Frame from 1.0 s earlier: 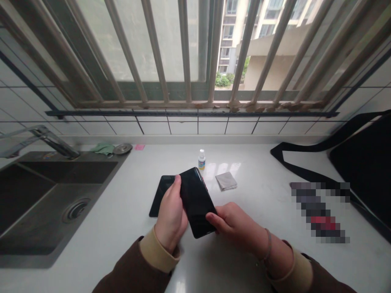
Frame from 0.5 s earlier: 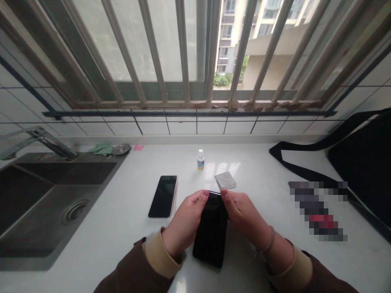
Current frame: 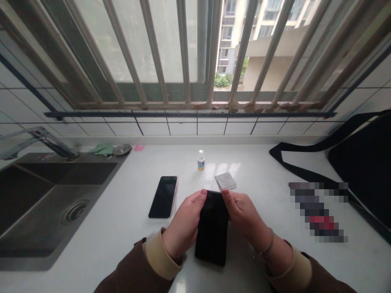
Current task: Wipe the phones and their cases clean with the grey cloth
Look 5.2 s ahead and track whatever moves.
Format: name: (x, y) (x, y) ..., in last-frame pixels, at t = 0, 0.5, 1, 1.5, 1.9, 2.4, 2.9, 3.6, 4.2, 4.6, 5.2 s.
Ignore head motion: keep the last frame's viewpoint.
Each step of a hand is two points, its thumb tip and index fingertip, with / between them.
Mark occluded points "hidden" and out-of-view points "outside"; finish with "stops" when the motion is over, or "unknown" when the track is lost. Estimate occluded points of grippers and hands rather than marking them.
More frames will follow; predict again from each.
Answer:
large black phone: (213, 227) (201, 205) (210, 202) stops
phone with light-edged case: (164, 196) (164, 196) (164, 196) (170, 192) (177, 189) (195, 190) (207, 199) (202, 215) (198, 191) (200, 187) (204, 179)
left hand: (208, 190)/(217, 192) (184, 178)/(195, 175) (190, 186)/(182, 172) (175, 189)/(166, 180) (183, 186)/(173, 176) (201, 193)/(195, 183) (215, 210)/(210, 194) (200, 183)/(204, 189) (182, 174)/(186, 176) (184, 175)/(186, 177) (187, 176)/(186, 178)
right hand: (222, 190)/(226, 212) (206, 206)/(217, 229) (213, 195)/(218, 210) (213, 196)/(219, 210) (213, 202)/(215, 188) (213, 202)/(216, 189) (216, 192)/(217, 206) (215, 194)/(215, 209) (217, 197)/(216, 220) (223, 188)/(221, 213) (208, 200)/(211, 215)

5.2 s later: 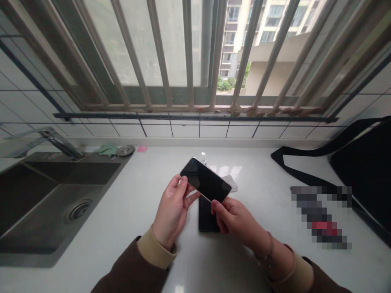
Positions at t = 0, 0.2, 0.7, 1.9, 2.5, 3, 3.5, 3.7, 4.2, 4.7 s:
phone with light-edged case: (206, 181) (200, 188) (195, 195) (177, 196) (174, 202) stops
small white spray bottle: (203, 159) (203, 159) (203, 159) (203, 159) (203, 159) (203, 159) (206, 160) (212, 160) (223, 154) (206, 148)
folded grey cloth: (231, 184) (231, 184) (231, 184) (231, 184) (231, 184) (231, 184) (224, 184) (224, 184) (225, 182) (225, 170)
left hand: (190, 177)/(189, 179) (187, 175)/(188, 177) (211, 193)/(186, 173) (187, 194)/(171, 184) unknown
right hand: (210, 201)/(212, 217) (220, 195)/(212, 211) (202, 222)/(205, 225) (214, 204)/(213, 207) (217, 201)/(216, 205) (227, 188)/(227, 192) (225, 177)/(221, 176) (226, 177)/(224, 178) (225, 176)/(223, 177) (229, 166)/(227, 168)

